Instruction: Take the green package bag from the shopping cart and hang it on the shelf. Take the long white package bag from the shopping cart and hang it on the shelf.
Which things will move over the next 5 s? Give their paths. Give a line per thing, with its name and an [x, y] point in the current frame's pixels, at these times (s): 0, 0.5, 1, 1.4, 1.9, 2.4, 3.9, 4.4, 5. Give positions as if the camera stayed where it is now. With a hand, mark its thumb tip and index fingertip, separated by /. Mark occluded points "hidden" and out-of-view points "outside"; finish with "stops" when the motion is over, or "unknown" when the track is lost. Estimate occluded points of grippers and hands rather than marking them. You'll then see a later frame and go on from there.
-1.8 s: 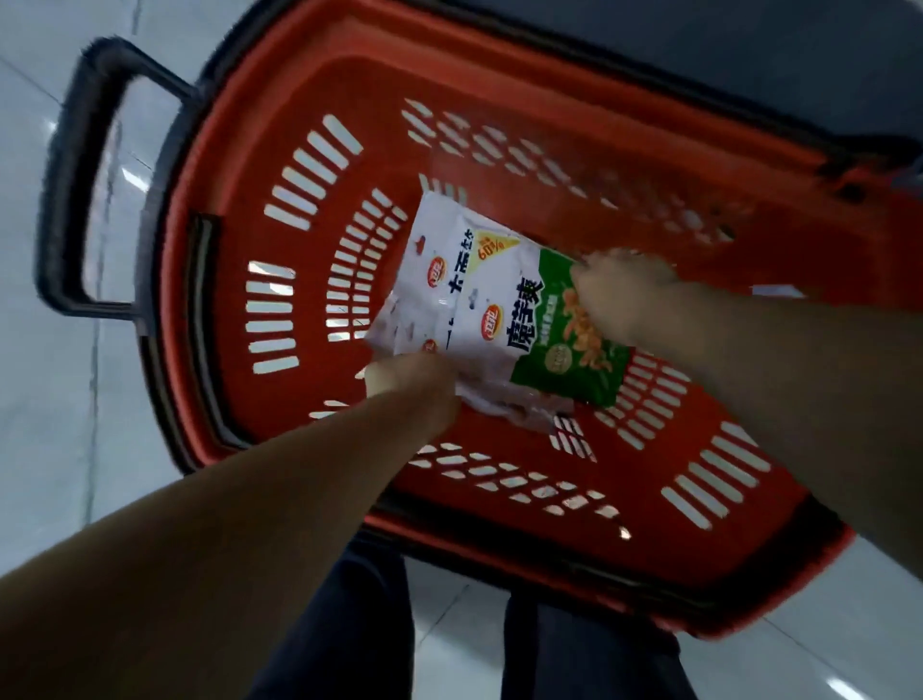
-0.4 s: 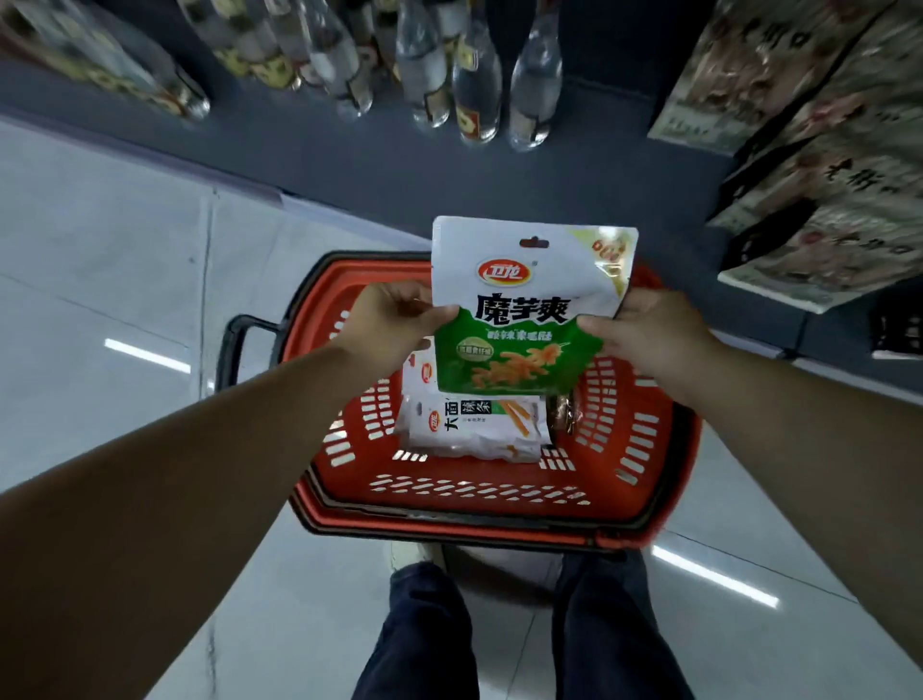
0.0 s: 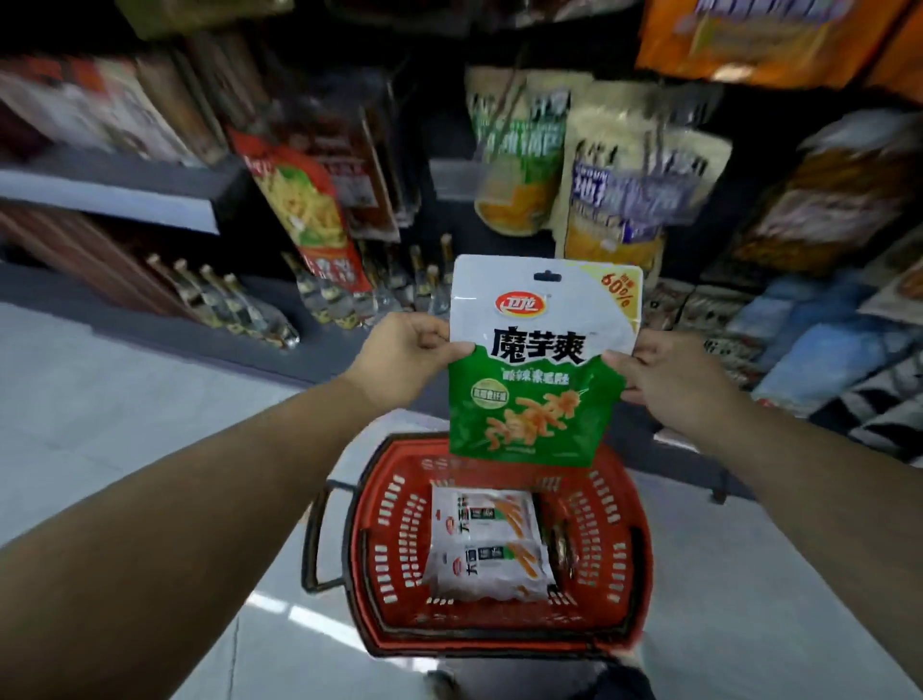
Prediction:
long white spicy strip bag: [485, 514] [485, 514] [485, 514] [485, 514] [485, 514] [485, 514] [485, 514] [476, 515] [495, 537]

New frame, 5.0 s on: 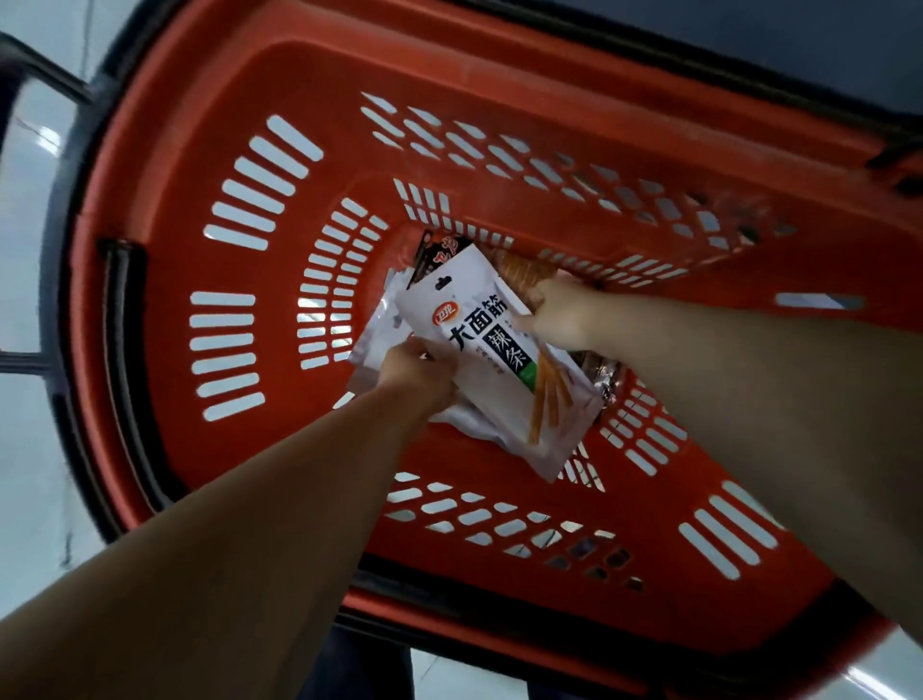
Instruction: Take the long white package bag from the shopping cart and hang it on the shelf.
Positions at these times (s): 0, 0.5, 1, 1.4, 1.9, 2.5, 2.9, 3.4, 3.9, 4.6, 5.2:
long white spicy strip bag: [499, 354] [511, 319] [742, 264] hidden hidden hidden hidden hidden hidden hidden hidden
left hand: [452, 358]/[449, 353] [464, 319]/[465, 326] unknown
right hand: [501, 316]/[528, 321] [557, 281]/[574, 299] outside unknown

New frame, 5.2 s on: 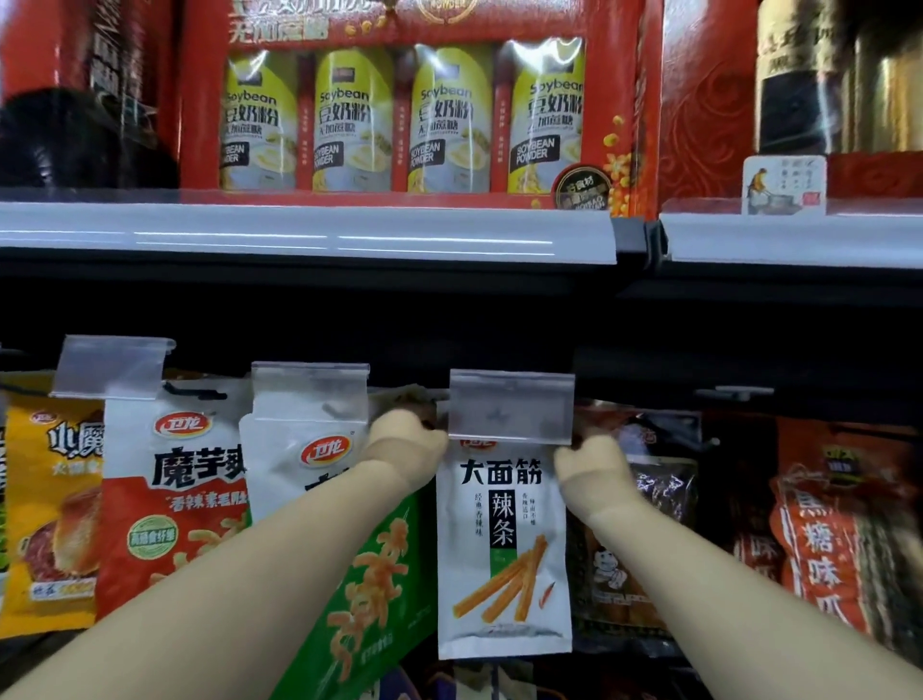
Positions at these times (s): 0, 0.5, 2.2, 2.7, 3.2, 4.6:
left hand: [440, 427]/[436, 440] [424, 438]/[415, 423] unknown
right hand: [559, 443]/[559, 452] [560, 451]/[579, 438] outside unknown

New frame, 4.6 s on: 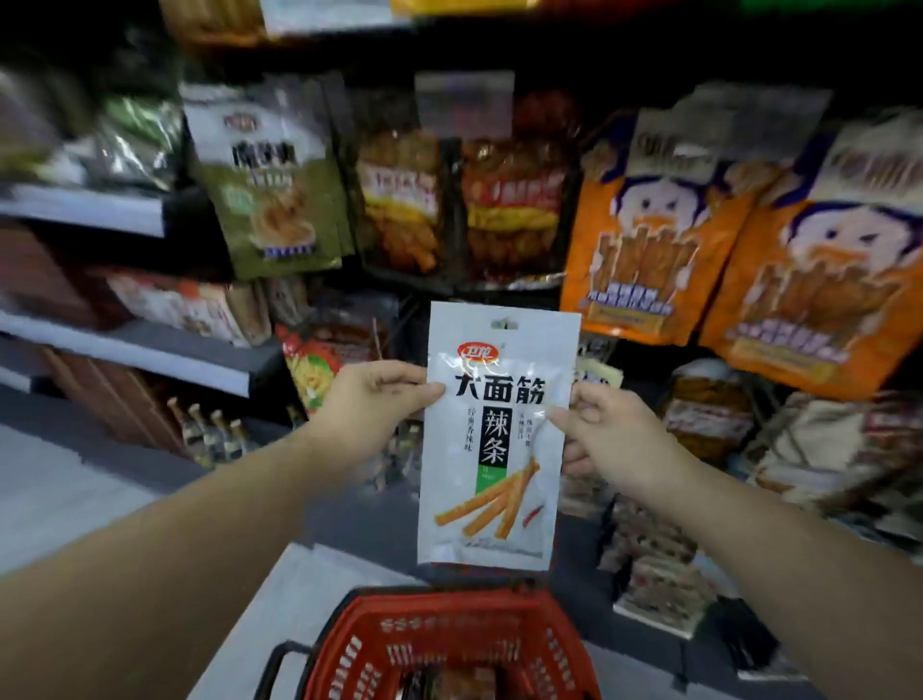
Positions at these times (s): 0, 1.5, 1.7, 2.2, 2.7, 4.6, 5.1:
long white spicy strip bag: [495, 436] outside outside outside outside stops
left hand: [442, 391]/[446, 389] outside outside outside outside unknown
right hand: [548, 405]/[545, 415] outside outside outside outside outside outside/[449, 679]

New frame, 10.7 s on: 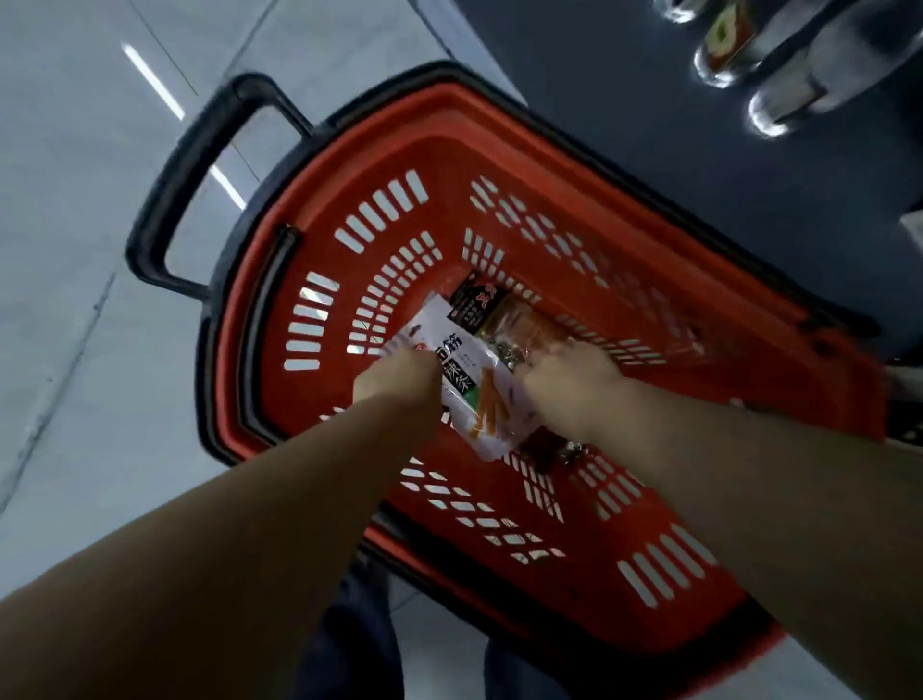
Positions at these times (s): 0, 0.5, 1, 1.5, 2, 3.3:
long white spicy strip bag: [464, 378] [452, 375] [448, 367] [535, 341] hidden hidden
right hand: [538, 390]/[522, 376] [483, 383]/[489, 349] [477, 354]/[467, 352] [585, 316]/[575, 323] unknown

